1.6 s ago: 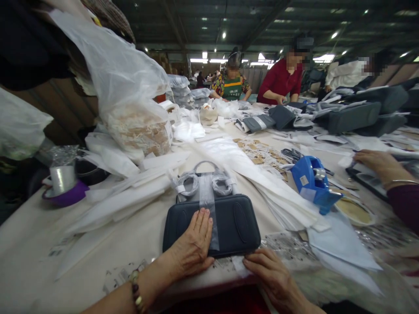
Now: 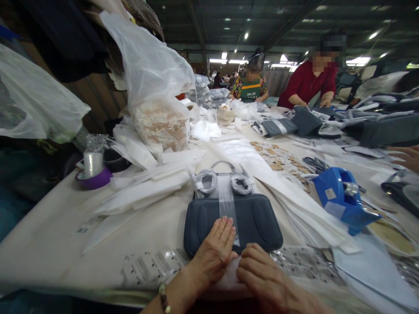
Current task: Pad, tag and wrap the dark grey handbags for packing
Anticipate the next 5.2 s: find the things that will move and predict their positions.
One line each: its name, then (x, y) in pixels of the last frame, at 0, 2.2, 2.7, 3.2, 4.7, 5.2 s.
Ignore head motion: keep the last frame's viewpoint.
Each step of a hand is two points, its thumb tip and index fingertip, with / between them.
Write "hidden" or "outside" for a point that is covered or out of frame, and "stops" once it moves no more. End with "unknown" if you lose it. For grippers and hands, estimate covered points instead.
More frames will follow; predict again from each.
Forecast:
piece of clear tape: hidden (381, 225) (370, 247) (227, 223) hidden hidden
right hand: (245, 278)/(241, 290) (383, 229)/(374, 237) (369, 246)/(379, 260) (237, 222)/(235, 226) (371, 192)/(369, 201) (396, 223)/(381, 231)

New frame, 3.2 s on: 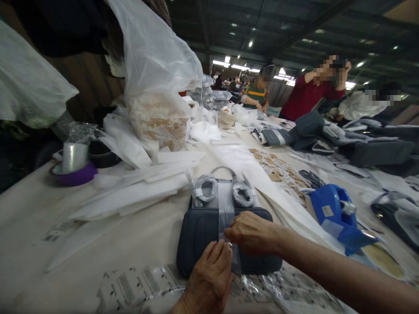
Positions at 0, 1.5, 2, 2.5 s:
dark grey handbag: (226, 234) hidden hidden (236, 232)
translucent white wrapping band: (226, 214) hidden hidden (237, 220)
piece of clear tape: hidden hidden (390, 256) (392, 280)
right hand: (237, 238)/(235, 242) (369, 215)/(367, 223) (396, 250)/(379, 256) (374, 270)/(374, 277)

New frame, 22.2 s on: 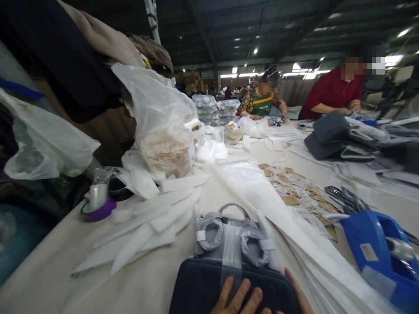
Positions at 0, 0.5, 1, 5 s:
dark grey handbag: (232, 283) (208, 232) (217, 232) (210, 239)
white foam padding piece: hidden (161, 208) (153, 212) (175, 263)

